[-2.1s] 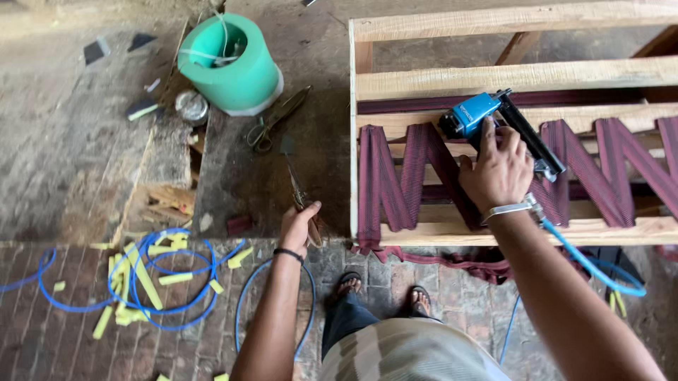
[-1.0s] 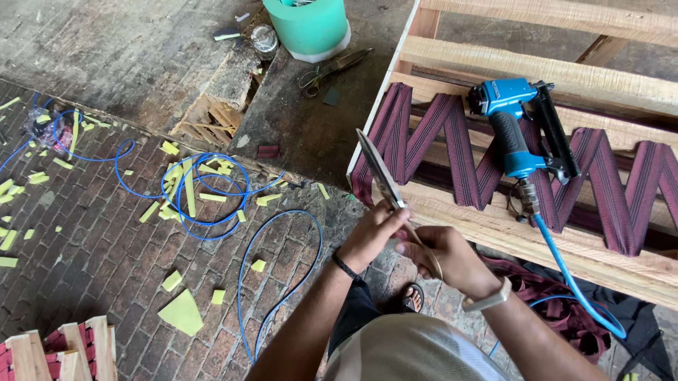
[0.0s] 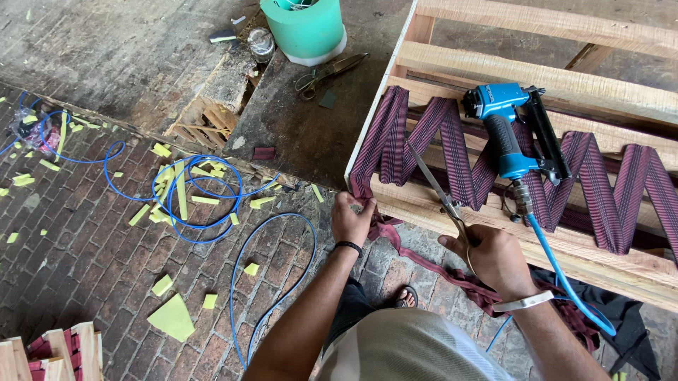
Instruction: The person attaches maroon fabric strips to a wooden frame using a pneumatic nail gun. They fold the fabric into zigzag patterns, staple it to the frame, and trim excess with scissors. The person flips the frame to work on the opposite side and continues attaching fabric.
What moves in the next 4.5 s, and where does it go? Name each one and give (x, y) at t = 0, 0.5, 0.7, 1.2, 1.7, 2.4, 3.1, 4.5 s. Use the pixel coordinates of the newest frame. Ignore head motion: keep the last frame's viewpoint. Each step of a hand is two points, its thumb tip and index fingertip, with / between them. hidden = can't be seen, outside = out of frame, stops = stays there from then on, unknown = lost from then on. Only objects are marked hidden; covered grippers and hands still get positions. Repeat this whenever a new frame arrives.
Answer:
silver-bladed scissors with brass handles: (449, 205) (451, 209) (448, 206) (430, 193) (426, 193) (434, 203) (329, 174) (350, 109)
long loose maroon fabric strip: (369, 214) (352, 212) (348, 208) (351, 198) (351, 200) (349, 196) (280, 165) (411, 163)
left hand: (374, 202)/(354, 198) (355, 184)/(362, 193) (354, 175)/(362, 186) (355, 182)/(364, 192) (356, 186)/(363, 196) (348, 183)/(356, 192) (282, 153)/(283, 148) (389, 152)/(394, 154)
right hand: (442, 244)/(463, 255) (452, 238)/(469, 227) (459, 227)/(472, 214) (434, 219)/(455, 201) (434, 217)/(454, 204) (426, 231)/(445, 229) (313, 189)/(312, 196) (474, 144)/(516, 120)

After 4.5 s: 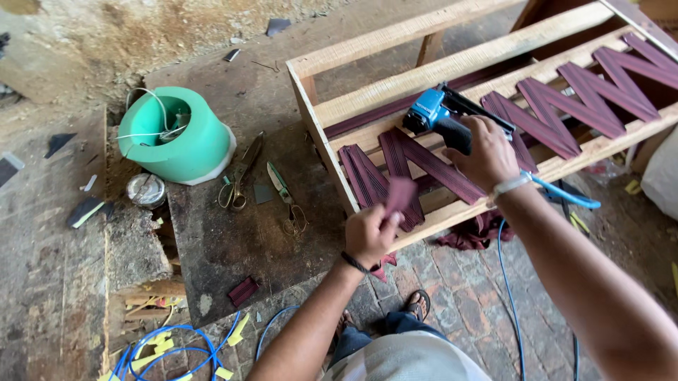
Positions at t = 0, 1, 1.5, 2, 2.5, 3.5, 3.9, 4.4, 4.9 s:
blue pneumatic staple gun: (450, 119) (418, 136) (495, 139) (504, 151) (516, 145) (361, 140) (324, 135) (332, 140) (339, 147)
long loose maroon fabric strip: (398, 199) (409, 214) (357, 82) (352, 144) (358, 117) (337, 120) stops
left hand: (393, 207)/(395, 205) (400, 218)/(399, 216) (362, 79)/(364, 76) (365, 92)/(333, 65) (380, 128)/(361, 111) (307, 183)/(292, 180) (219, 168)/(216, 166) (171, 120)/(174, 119) (171, 114)/(173, 114)
right hand: (446, 154)/(464, 118) (413, 146)/(426, 153) (484, 135)/(483, 140) (502, 146)/(500, 151) (511, 139)/(507, 143) (343, 141)/(342, 145) (306, 136)/(306, 133) (320, 136)/(321, 134) (325, 142)/(327, 142)

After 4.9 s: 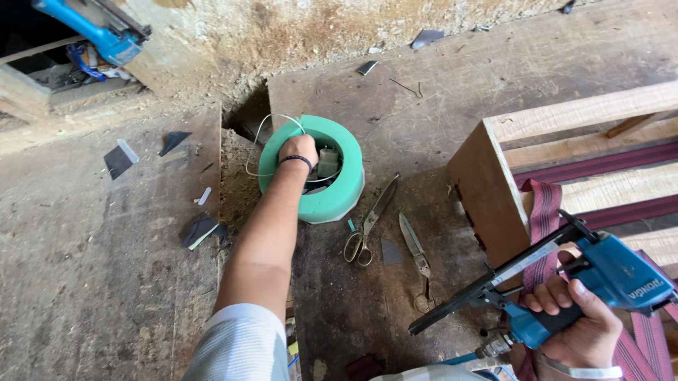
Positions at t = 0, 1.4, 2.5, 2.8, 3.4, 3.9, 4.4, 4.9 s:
blue pneumatic staple gun: (588, 286) (675, 331) outside outside outside outside outside outside
green strip of staples: hidden (362, 189) (403, 230) stops
strip of staples: hidden (375, 200) outside hidden hidden hidden hidden hidden
left hand: (310, 150)/(311, 148) (385, 198)/(377, 195) outside outside outside outside outside outside
right hand: (581, 284)/(566, 270) (668, 334)/(635, 296) outside outside outside outside outside outside

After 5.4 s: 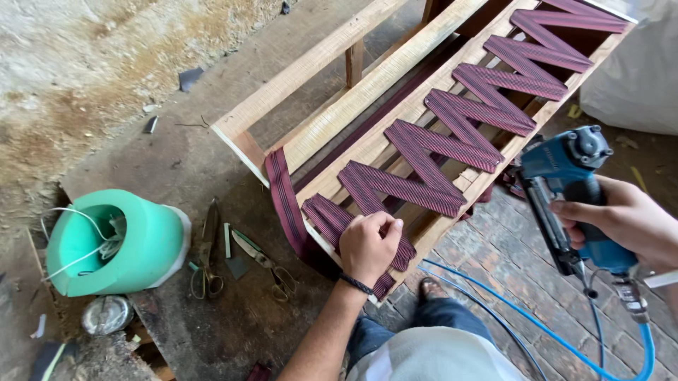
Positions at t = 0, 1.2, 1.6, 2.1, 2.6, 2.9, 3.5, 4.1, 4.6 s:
blue pneumatic staple gun: (570, 196) (643, 170) (675, 156) outside outside outside outside (590, 13) (559, 39)
left hand: (400, 219)/(393, 226) (535, 192)/(515, 142) (574, 165)/(557, 110) (581, 124)/(571, 76) (575, 128)/(573, 76) (574, 127)/(574, 76) (573, 125)/(571, 78) (566, 125)/(570, 78) (581, 119)/(572, 104)
right hand: (551, 207)/(568, 213) (628, 178)/(629, 181) (658, 163)/(659, 164) (670, 137)/(669, 136) outside outside outside (583, 23)/(589, 24) (554, 50)/(557, 51)

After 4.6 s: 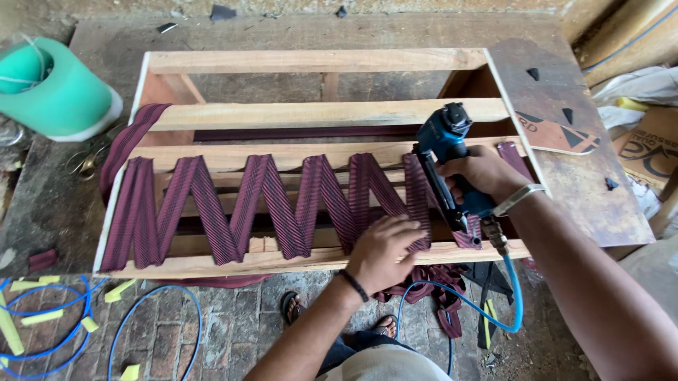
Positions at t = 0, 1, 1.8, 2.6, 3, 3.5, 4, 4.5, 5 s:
blue pneumatic staple gun: (449, 164) (323, 156) (288, 190) (393, 281) (384, 277) (402, 276) (439, 287) (473, 312) (440, 286)
left hand: (420, 252)/(424, 233) (288, 219)/(292, 216) (246, 211)/(251, 207) (295, 236)/(290, 202) (294, 237)/(290, 203) (295, 237)/(291, 203) (295, 237)/(291, 204) (378, 252)/(373, 217) (367, 253)/(377, 218)
right hand: (437, 171)/(443, 175) (314, 164)/(317, 167) (281, 203)/(292, 207) (377, 294)/(393, 305) (368, 291)/(378, 296) (380, 287)/(388, 280) (419, 297)/(428, 303) (452, 326)/(458, 328) (421, 303)/(432, 309)

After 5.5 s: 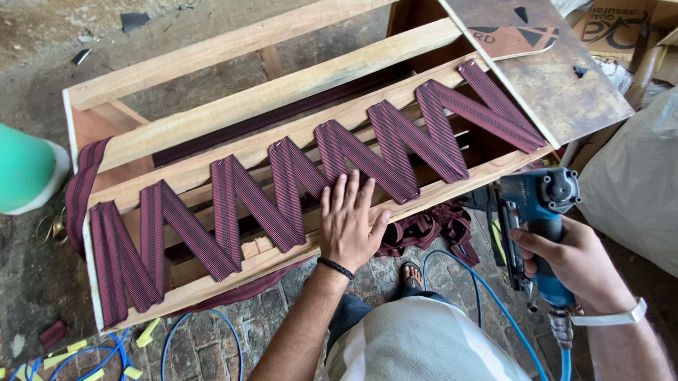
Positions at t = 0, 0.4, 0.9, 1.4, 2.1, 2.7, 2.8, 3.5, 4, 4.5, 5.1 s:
blue pneumatic staple gun: (538, 224) (536, 224) (513, 203) (549, 204) (598, 130) (600, 169) (600, 166) (598, 172) (580, 116) (515, 112) (552, 116)
left hand: (386, 210)/(368, 176) (433, 211)/(419, 163) (425, 209)/(424, 163) (425, 210)/(420, 161) (486, 179)/(471, 139) (485, 181)/(467, 143) (485, 181)/(467, 142) (489, 182)/(468, 143) (488, 178)/(467, 144) (492, 179)/(467, 142) (339, 171)/(304, 155)
right hand: (515, 237)/(525, 244) (521, 238)/(527, 241) (499, 218)/(509, 223) (534, 213)/(540, 218) (583, 137)/(588, 135) (595, 184)/(616, 191) (595, 181)/(613, 187) (591, 184)/(604, 191) (573, 126)/(571, 111) (495, 125)/(497, 107) (431, 156)/(423, 112)

